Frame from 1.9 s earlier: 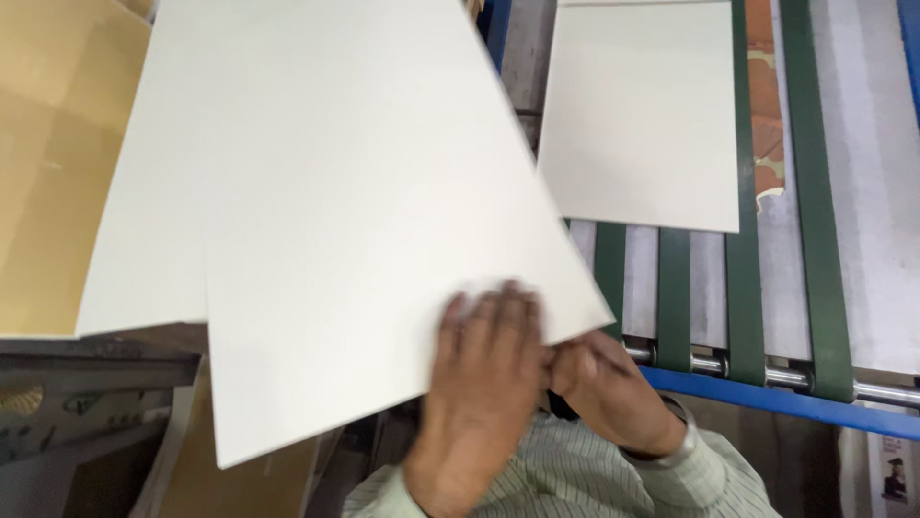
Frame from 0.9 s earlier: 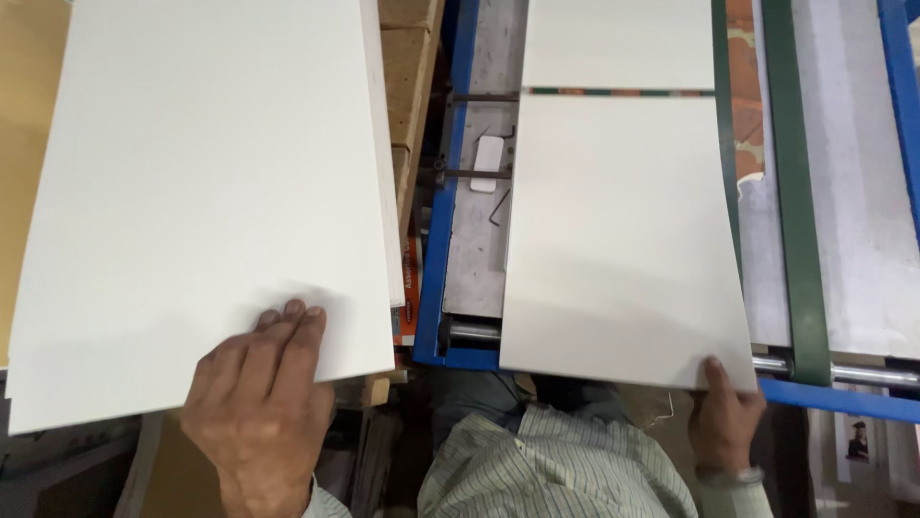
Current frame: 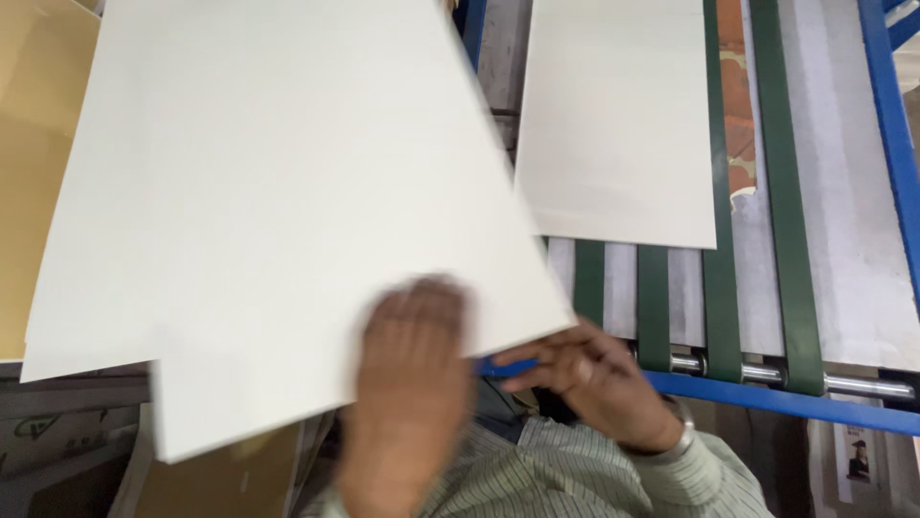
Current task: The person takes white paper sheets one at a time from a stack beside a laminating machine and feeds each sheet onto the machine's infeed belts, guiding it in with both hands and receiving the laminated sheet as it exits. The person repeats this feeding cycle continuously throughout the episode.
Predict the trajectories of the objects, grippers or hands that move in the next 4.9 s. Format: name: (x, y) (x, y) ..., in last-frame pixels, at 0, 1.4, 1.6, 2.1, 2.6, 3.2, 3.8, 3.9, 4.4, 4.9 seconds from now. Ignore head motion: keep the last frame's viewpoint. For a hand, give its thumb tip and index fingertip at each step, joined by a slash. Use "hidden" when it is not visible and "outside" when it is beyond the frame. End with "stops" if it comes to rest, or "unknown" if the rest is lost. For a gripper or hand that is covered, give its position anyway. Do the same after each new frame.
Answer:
white paper sheet: (338, 194) (618, 200) (617, 54) (617, 54) (617, 54) (617, 54) hidden hidden hidden hidden
white paper sheet: (101, 201) (224, 179) (219, 192) (418, 208) (640, 211) (618, 228) (620, 146) stops
white paper sheet: hidden hidden hidden (145, 210) (145, 210) (224, 190) (254, 195) (355, 200) (624, 182) (618, 286)
white paper sheet: hidden hidden hidden hidden hidden hidden hidden (111, 203) (111, 203) (220, 191)
left hand: (455, 361)/(451, 296) (328, 347)/(328, 292) (339, 348)/(327, 291) (578, 383)/(544, 313) (354, 314)/(345, 277) (326, 343)/(328, 305) (359, 330)/(350, 271) (475, 356)/(475, 295) (356, 310)/(338, 261) (320, 344)/(324, 306)
right hand: (579, 345)/(540, 303) (675, 297)/(665, 288) (655, 301)/(635, 299) (601, 302)/(580, 271) (726, 320)/(737, 304) (693, 337)/(701, 327) (604, 329)/(576, 309) (586, 348)/(557, 309) (709, 296)/(713, 293) (696, 419)/(700, 404)

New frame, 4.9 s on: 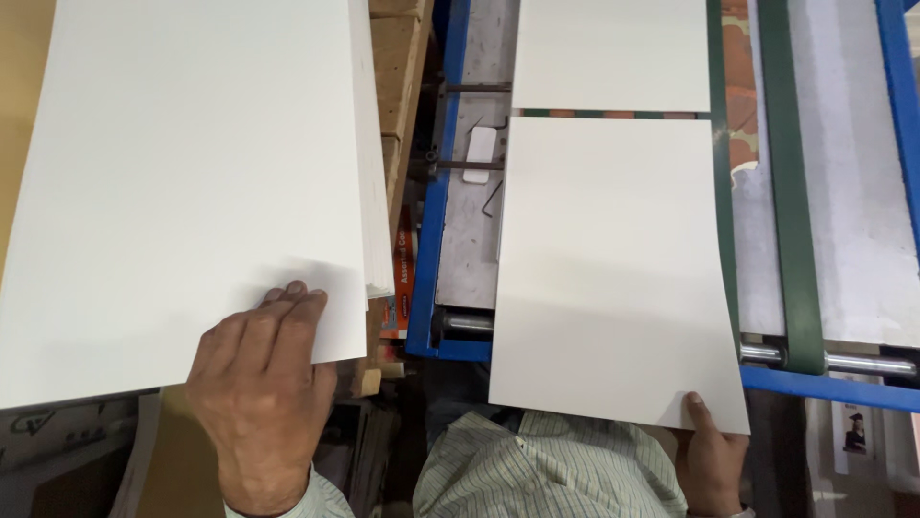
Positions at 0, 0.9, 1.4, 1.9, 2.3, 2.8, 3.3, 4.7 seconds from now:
white paper sheet: (615, 266) (613, 28) (613, 28) (613, 28) (613, 28) hidden hidden hidden
white paper sheet: (194, 180) (245, 183) (539, 176) (618, 245) (615, 223) (617, 139) (617, 139) hidden
white paper sheet: hidden (28, 304) (28, 304) (195, 175) (198, 174) (189, 180) (387, 239) (587, 31)
white paper sheet: hidden hidden hidden hidden hidden hidden (94, 195) (201, 186)
left hand: (310, 336)/(312, 297) (375, 337)/(366, 275) (381, 311)/(334, 251) (311, 317)/(316, 286) (309, 326)/(316, 287) (288, 318)/(296, 265) (553, 419)/(519, 344) (336, 317)/(324, 267)
right hand: (694, 397)/(698, 382) (596, 317)/(564, 297) (674, 265)/(670, 256) (711, 381)/(712, 371) (695, 330)/(693, 323) (632, 302)/(611, 297) (597, 305)/(568, 281) (653, 293)/(633, 289)

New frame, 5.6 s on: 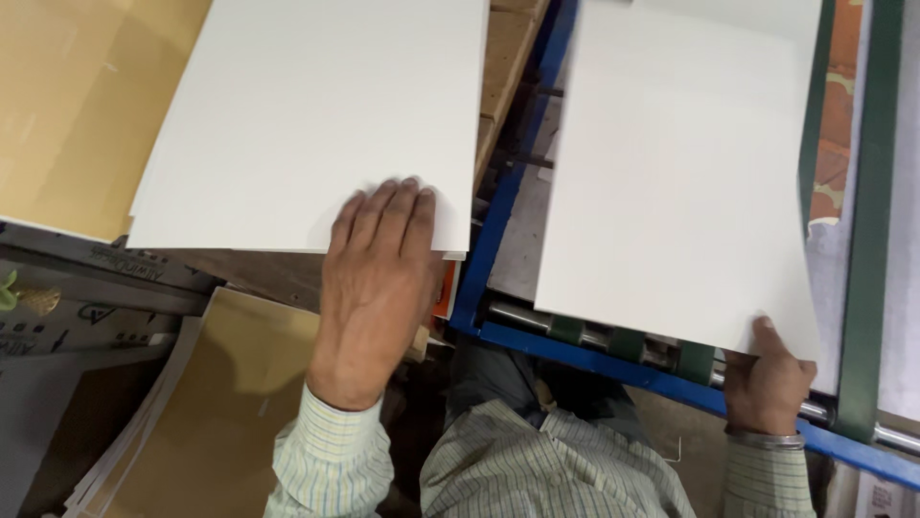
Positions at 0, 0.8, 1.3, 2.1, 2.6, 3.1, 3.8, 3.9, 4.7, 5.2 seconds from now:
white paper sheet: (678, 176) (684, 233) (733, 49) (733, 49) (733, 49) hidden hidden hidden hidden hidden
white paper sheet: (323, 115) (312, 120) (309, 130) (692, 215) (663, 283) (682, 200) (764, 125) (764, 125) (764, 125) hidden
white paper sheet: hidden hidden hidden (311, 110) (306, 120) (309, 126) (590, 183) (660, 178) (676, 259) (746, 126)
left hand: (431, 247)/(425, 191) (390, 279)/(399, 241) (340, 264)/(364, 205) (396, 259)/(394, 209) (365, 274)/(379, 243) (373, 279)/(381, 223) (509, 321)/(480, 255) (447, 263)/(421, 203) (377, 284)/(387, 241) (374, 283)/(387, 235)
right hand: (764, 319)/(772, 304) (734, 363)/(736, 356) (648, 338)/(621, 323) (778, 353)/(791, 354) (732, 437)/(732, 425) (707, 336)/(688, 331) (704, 301)/(698, 288) (738, 311)/(748, 293) (719, 408)/(724, 395) (673, 350)/(652, 342)

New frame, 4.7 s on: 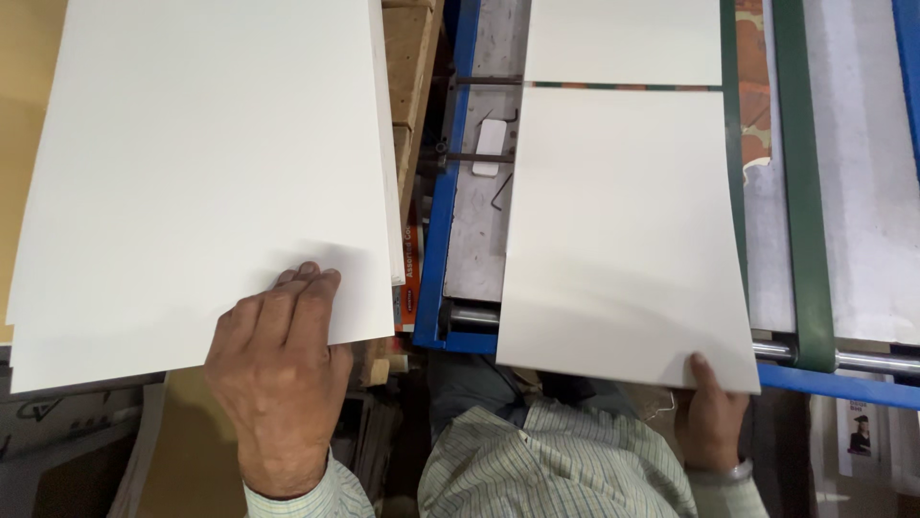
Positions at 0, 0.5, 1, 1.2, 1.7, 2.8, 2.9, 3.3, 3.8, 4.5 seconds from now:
white paper sheet: (625, 230) (663, 87) (663, 87) (663, 87) (663, 87) hidden hidden hidden hidden hidden
white paper sheet: (213, 173) (207, 173) (409, 197) (528, 182) (636, 242) (630, 120) (630, 120) (630, 120) (630, 120) hidden
white paper sheet: hidden hidden (123, 181) (123, 181) (209, 178) (319, 200) (381, 213) (550, 189) (635, 240) (625, 157)
white paper sheet: hidden hidden hidden hidden hidden (69, 234) (69, 234) (69, 234) (210, 189) (206, 194)
left hand: (328, 320)/(327, 276) (324, 322)/(325, 270) (558, 392)/(539, 324) (422, 342)/(384, 280) (313, 313)/(320, 280) (477, 351)/(475, 290) (559, 366)/(554, 304) (394, 314)/(357, 259) (332, 316)/(335, 287) (316, 321)/(312, 283)
right hand: (698, 357)/(701, 342) (645, 311)/(624, 305) (599, 309)/(581, 274) (676, 278)/(674, 259) (721, 369)/(730, 350) (599, 331)/(561, 301) (589, 329)/(553, 292) (697, 274)/(695, 253) (730, 389)/(733, 367) (672, 292)/(659, 288)

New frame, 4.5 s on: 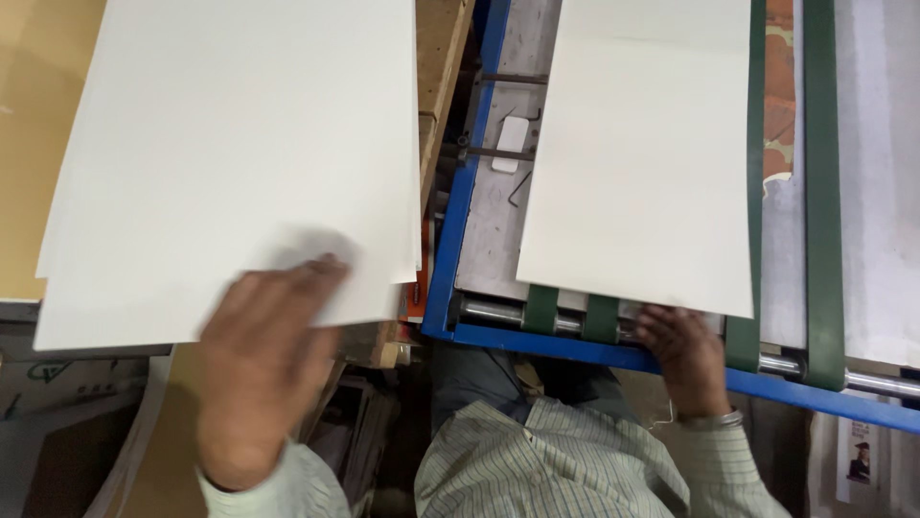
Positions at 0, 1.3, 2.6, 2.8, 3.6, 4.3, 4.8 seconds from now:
white paper sheet: (237, 165) (639, 249) (678, 88) (678, 88) (678, 88) hidden hidden
white paper sheet: hidden (246, 150) (286, 171) (429, 181) (639, 246) (699, 15) (699, 15)
white paper sheet: hidden hidden (109, 243) (109, 243) (254, 140) (264, 146) (573, 161)
left hand: (329, 302)/(329, 263) (344, 289)/(351, 255) (415, 281)/(417, 229) (540, 351)/(519, 287) (372, 307)/(375, 270) (398, 306)/(398, 253) (411, 300)/(388, 249)
right hand: (680, 303)/(667, 298) (713, 401)/(717, 386) (539, 299)/(509, 273) (584, 263)/(581, 232) (688, 359)/(697, 345) (603, 298)/(571, 283) (691, 265)/(686, 256)

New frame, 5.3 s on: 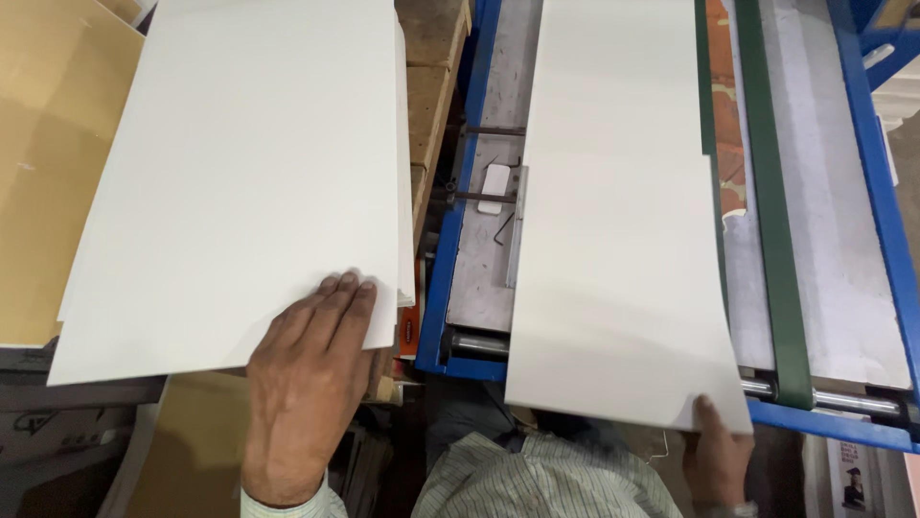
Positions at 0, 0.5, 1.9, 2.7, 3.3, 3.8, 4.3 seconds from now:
white paper sheet: (621, 281) (613, 239) (614, 64) (614, 64) hidden hidden hidden
white paper sheet: (244, 180) (249, 185) (646, 240) (613, 213) (622, 95) stops
white paper sheet: hidden hidden (254, 187) (247, 195) (271, 210) (568, 202) (623, 285)
white paper sheet: hidden hidden hidden hidden (82, 354) (257, 192) (254, 210)
left hand: (377, 340)/(367, 291) (354, 356)/(347, 289) (370, 321)/(364, 284) (340, 353)/(349, 297) (391, 357)/(393, 294) (391, 341)/(368, 292) (376, 356)/(368, 314)
right hand: (705, 398)/(703, 388) (688, 340)/(689, 332) (760, 356)/(760, 346) (702, 328)/(734, 309) (574, 364)/(550, 329) (683, 301)/(684, 290) (702, 405)/(710, 391)

